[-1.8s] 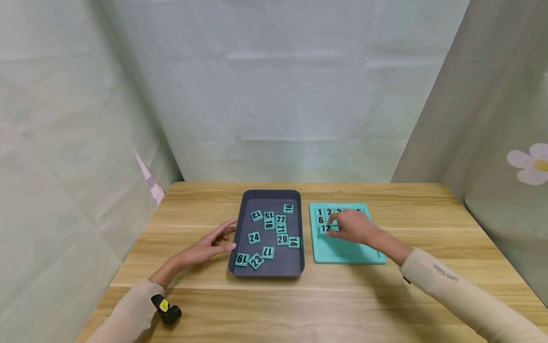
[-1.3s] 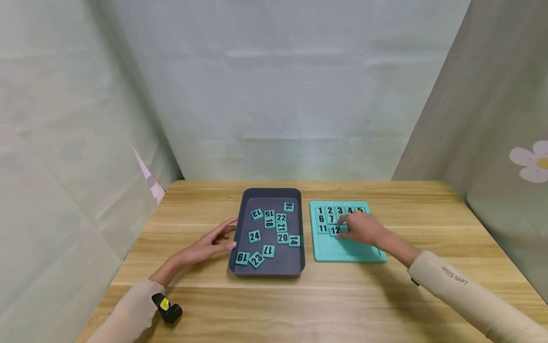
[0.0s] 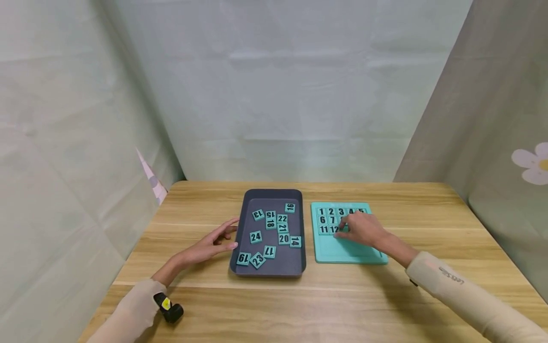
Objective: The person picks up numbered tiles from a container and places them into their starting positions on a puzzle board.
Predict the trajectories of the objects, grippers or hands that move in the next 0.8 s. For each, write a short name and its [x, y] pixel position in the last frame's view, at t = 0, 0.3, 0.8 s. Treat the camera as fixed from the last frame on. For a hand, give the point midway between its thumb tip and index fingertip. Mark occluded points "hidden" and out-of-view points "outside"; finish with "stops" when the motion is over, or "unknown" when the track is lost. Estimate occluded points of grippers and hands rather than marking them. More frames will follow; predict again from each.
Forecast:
right hand: [329, 235] [328, 231] [310, 224]

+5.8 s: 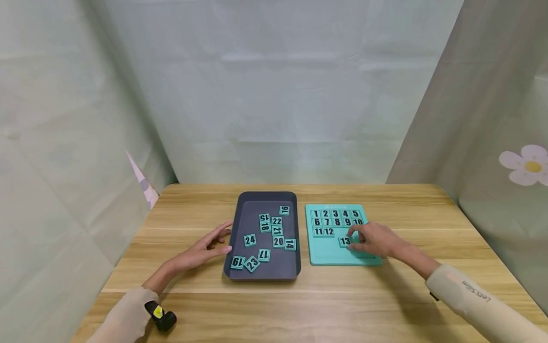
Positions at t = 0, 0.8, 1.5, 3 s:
teal number 13 tile: [345, 242] [340, 232] [340, 232] hidden
right hand: [340, 244] [336, 235] [335, 234] [279, 239]

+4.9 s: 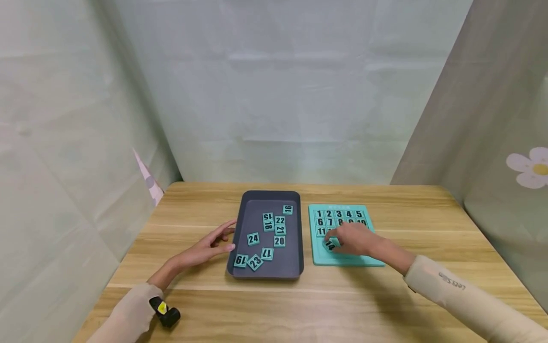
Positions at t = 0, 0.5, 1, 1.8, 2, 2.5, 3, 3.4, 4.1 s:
teal number 14 tile: [330, 244] [330, 245] [329, 245] [330, 244] [330, 244] [348, 235] [355, 234] stops
right hand: [320, 248] [321, 248] [319, 247] [324, 247] [325, 248] [343, 238] [350, 236] stops

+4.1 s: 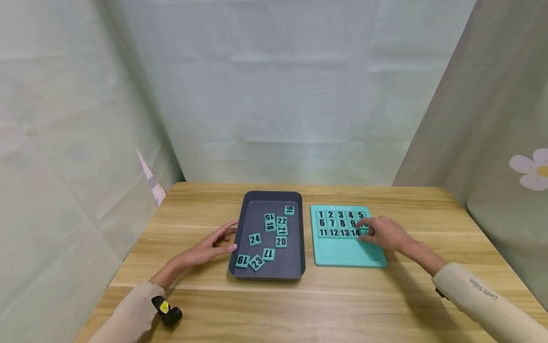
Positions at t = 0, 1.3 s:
right hand: [348, 235] [305, 226]

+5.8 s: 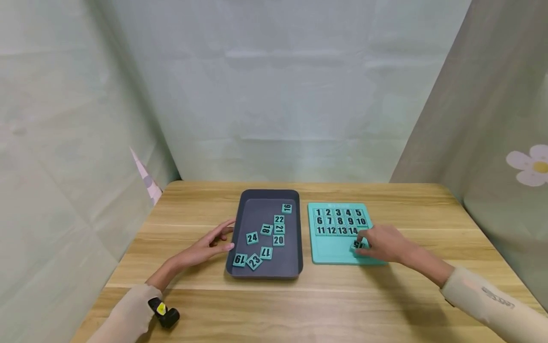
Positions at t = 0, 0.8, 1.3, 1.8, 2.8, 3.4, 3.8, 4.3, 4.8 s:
teal number 15 tile: [356, 246] [357, 246] [356, 246] [356, 248] [366, 234] [364, 232] [364, 231] hidden hidden
right hand: [348, 249] [352, 250] [350, 249] [350, 250] [360, 236] [359, 234] [357, 233] [337, 224] [306, 220]

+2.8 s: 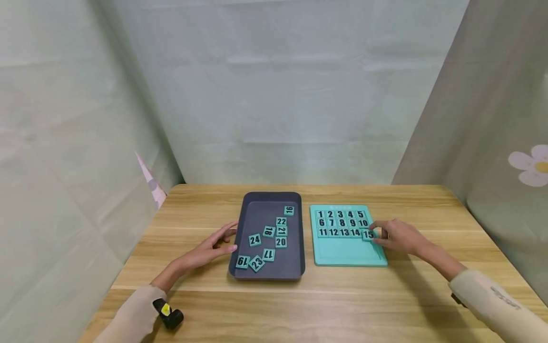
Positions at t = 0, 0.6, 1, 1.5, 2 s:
right hand: [362, 237] [361, 235] [359, 235] [339, 226] [308, 222]

